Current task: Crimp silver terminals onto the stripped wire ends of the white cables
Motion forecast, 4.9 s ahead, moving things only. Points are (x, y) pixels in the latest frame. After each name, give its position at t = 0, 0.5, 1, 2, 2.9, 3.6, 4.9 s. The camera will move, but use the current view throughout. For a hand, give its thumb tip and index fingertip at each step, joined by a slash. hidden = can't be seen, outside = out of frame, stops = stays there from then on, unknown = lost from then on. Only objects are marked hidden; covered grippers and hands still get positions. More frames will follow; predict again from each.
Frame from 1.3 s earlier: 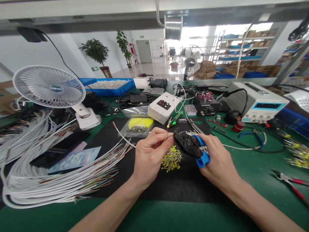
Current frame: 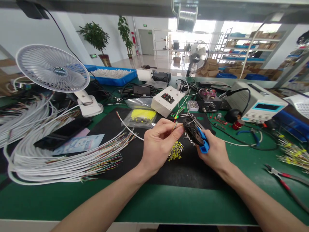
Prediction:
blue-handled crimping pliers: (199, 137) (209, 133) (218, 125) (219, 126) (216, 126) (212, 128) (197, 150)
white multi-core cable: (143, 140) (143, 136) (150, 156) (146, 155) stops
yellow-collared silver terminal: hidden hidden hidden (172, 153) (199, 136) (195, 140) (182, 123)
left hand: (184, 131)/(186, 127) (183, 127)/(184, 123) (177, 168)/(180, 164) (164, 159)/(172, 154) (193, 140)/(198, 138) (188, 146)/(194, 141) (180, 128)/(181, 126)
right hand: (200, 144)/(198, 136) (201, 141)/(200, 124) (210, 132)/(208, 124) (211, 131)/(205, 127) (204, 137)/(201, 141) (198, 141)/(196, 142) (203, 168)/(181, 161)

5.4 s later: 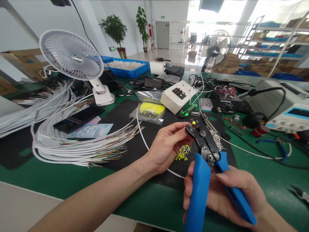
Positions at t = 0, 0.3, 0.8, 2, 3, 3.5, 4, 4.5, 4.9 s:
blue-handled crimping pliers: (210, 160) (210, 162) (210, 164) (207, 150) (219, 136) (219, 135) (228, 135) (226, 136) (219, 136)
white multi-core cable: (150, 152) (150, 152) (150, 152) (150, 152) (156, 147) (154, 145) (156, 148) (156, 148) (149, 139)
yellow-collared silver terminal: (194, 122) (194, 123) (194, 125) (185, 132) (209, 110) (208, 110) (223, 102) (220, 103) (213, 105)
left hand: (191, 131)/(192, 126) (191, 130)/(193, 126) (190, 130)/(193, 127) (187, 122)/(188, 123) (202, 148)/(198, 151) (203, 148)/(199, 146) (204, 148)/(203, 147) (203, 147)/(203, 145) (191, 132)/(192, 129)
right hand: (220, 176)/(190, 172) (217, 175)/(191, 178) (217, 181)/(195, 185) (217, 161)/(209, 141) (213, 143)/(219, 146) (210, 143)/(211, 151) (208, 149)/(208, 147) (206, 148)/(207, 148) (206, 149)/(203, 147)

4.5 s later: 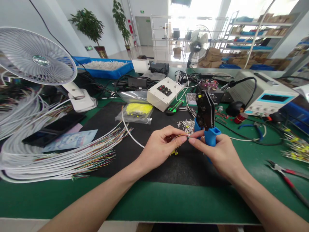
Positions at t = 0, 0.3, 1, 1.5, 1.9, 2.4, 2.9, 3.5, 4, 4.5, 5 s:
blue-handled crimping pliers: (207, 126) (202, 127) (191, 138) (190, 138) (193, 135) (194, 135) (195, 135) (195, 134) (211, 126) (220, 119) (218, 120)
white multi-core cable: (144, 148) (135, 140) (125, 136) (128, 135) (131, 133) (130, 133) (131, 136) (130, 137) (136, 138) (146, 159) (141, 153)
yellow-collared silver terminal: (199, 96) (193, 99) (174, 114) (172, 115) (173, 120) (173, 121) (175, 122) (176, 122) (181, 128) (197, 188) hidden
left hand: (187, 139)/(189, 137) (175, 127)/(175, 124) (164, 121)/(165, 118) (167, 121)/(169, 120) (172, 125)/(173, 122) (173, 125)/(173, 123) (173, 127)/(175, 125) (172, 129)/(175, 125) (179, 134)/(182, 131) (177, 186)/(184, 180) (163, 160)/(164, 155)
right hand: (191, 140)/(192, 139) (190, 141)/(189, 140) (183, 149)/(186, 147) (190, 148)/(189, 127) (200, 146)/(194, 124) (200, 147)/(196, 126) (199, 144)/(194, 131) (198, 141)/(195, 132) (198, 135)/(199, 119) (206, 127)/(204, 119) (206, 128)/(203, 122)

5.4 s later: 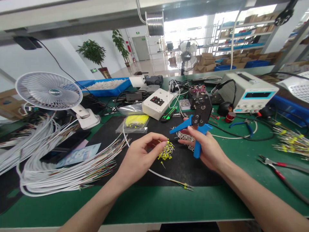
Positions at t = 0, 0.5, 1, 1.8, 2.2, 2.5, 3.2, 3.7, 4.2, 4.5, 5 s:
blue-handled crimping pliers: (197, 124) (193, 127) (191, 129) (169, 154) (167, 156) (166, 157) (170, 158) (182, 150) (182, 143) (182, 143) (193, 126)
white multi-core cable: (138, 159) (138, 159) (138, 159) (138, 159) (138, 159) (138, 159) (138, 159) (138, 159) (138, 159) (138, 159) (144, 164)
yellow-collared silver terminal: (168, 140) (177, 139) (175, 140) (159, 128) (159, 128) (159, 129) (159, 130) (161, 132) (160, 136) (160, 134) (180, 104)
left hand: (166, 145)/(166, 142) (172, 145)/(177, 142) (169, 145)/(173, 141) (158, 133)/(158, 130) (158, 134)/(158, 131) (158, 134)/(158, 131) (156, 135)/(158, 131) (152, 130)/(155, 125) (153, 129)/(156, 130) (152, 128)/(155, 129) (178, 182)/(178, 180)
right hand: (190, 127)/(186, 124) (180, 138)/(178, 137) (179, 138)/(177, 136) (176, 171)/(152, 169) (175, 171)/(151, 170) (172, 169)/(151, 171) (172, 172)/(155, 182) (182, 161)/(177, 149) (195, 148)/(186, 134) (195, 148)/(186, 134) (186, 134)/(193, 132)

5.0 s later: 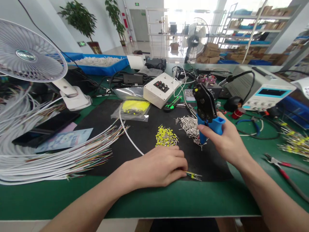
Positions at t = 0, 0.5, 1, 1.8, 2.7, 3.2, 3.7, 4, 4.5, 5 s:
blue-handled crimping pliers: (209, 118) (219, 114) (207, 121) (194, 127) (186, 134) (186, 134) (184, 139) (182, 136) (189, 133) (191, 134)
white multi-core cable: (143, 155) (139, 146) (140, 148) (127, 138) (125, 137) (126, 136) (127, 137) (127, 138) (124, 132) (126, 133)
yellow-collared silver terminal: (196, 90) (213, 81) (200, 88) (182, 101) (170, 111) (170, 113) (166, 115) (166, 114) (168, 118) (168, 120)
left hand: (187, 178)/(186, 176) (187, 146)/(185, 146) (185, 138)/(185, 136) (165, 121)/(165, 119) (159, 121)/(160, 117) (160, 121)/(160, 118) (160, 120)/(161, 117) (161, 119)/(162, 117) (165, 123)/(166, 120) (166, 125)/(167, 121)
right hand: (199, 127)/(207, 124) (207, 121)/(206, 131) (189, 139)/(190, 134) (182, 141)/(186, 146) (177, 148)/(184, 150) (178, 148)/(184, 154) (179, 152)/(183, 152) (181, 152)/(181, 137) (196, 146)/(190, 123) (202, 144)/(193, 122)

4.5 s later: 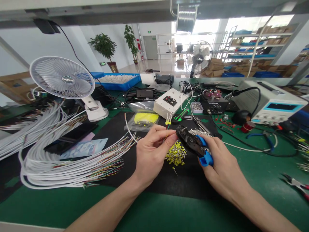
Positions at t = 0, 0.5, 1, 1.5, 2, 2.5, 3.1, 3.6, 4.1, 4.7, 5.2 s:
blue-handled crimping pliers: (198, 147) (200, 147) (201, 147) (202, 148) (202, 148) (204, 147) (203, 146) (203, 145) (219, 133) stops
white multi-core cable: (138, 143) (139, 144) (138, 145) (139, 147) (139, 150) (139, 149) (141, 150) (141, 149) (141, 149) (142, 150) (145, 151)
yellow-collared silver terminal: (178, 131) (177, 133) (179, 134) (181, 136) (182, 136) (185, 138) (183, 137) (182, 137) (183, 138) (184, 139) (187, 143)
left hand: (177, 138)/(178, 134) (177, 139)/(178, 135) (178, 140)/(179, 137) (179, 141)/(180, 138) (180, 142)/(181, 139) (183, 146)/(183, 142) (181, 145)/(182, 139) (179, 142)/(180, 140) (180, 143)/(182, 139) (181, 144)/(183, 141) (184, 149)/(186, 143)
right hand: (207, 160)/(199, 137) (212, 158)/(202, 135) (209, 157)/(203, 139) (206, 154)/(202, 141) (204, 154)/(199, 143) (206, 150)/(204, 143) (208, 150)/(204, 143) (203, 151)/(199, 131) (205, 141)/(202, 131) (206, 142)/(202, 133) (208, 143)/(204, 129)

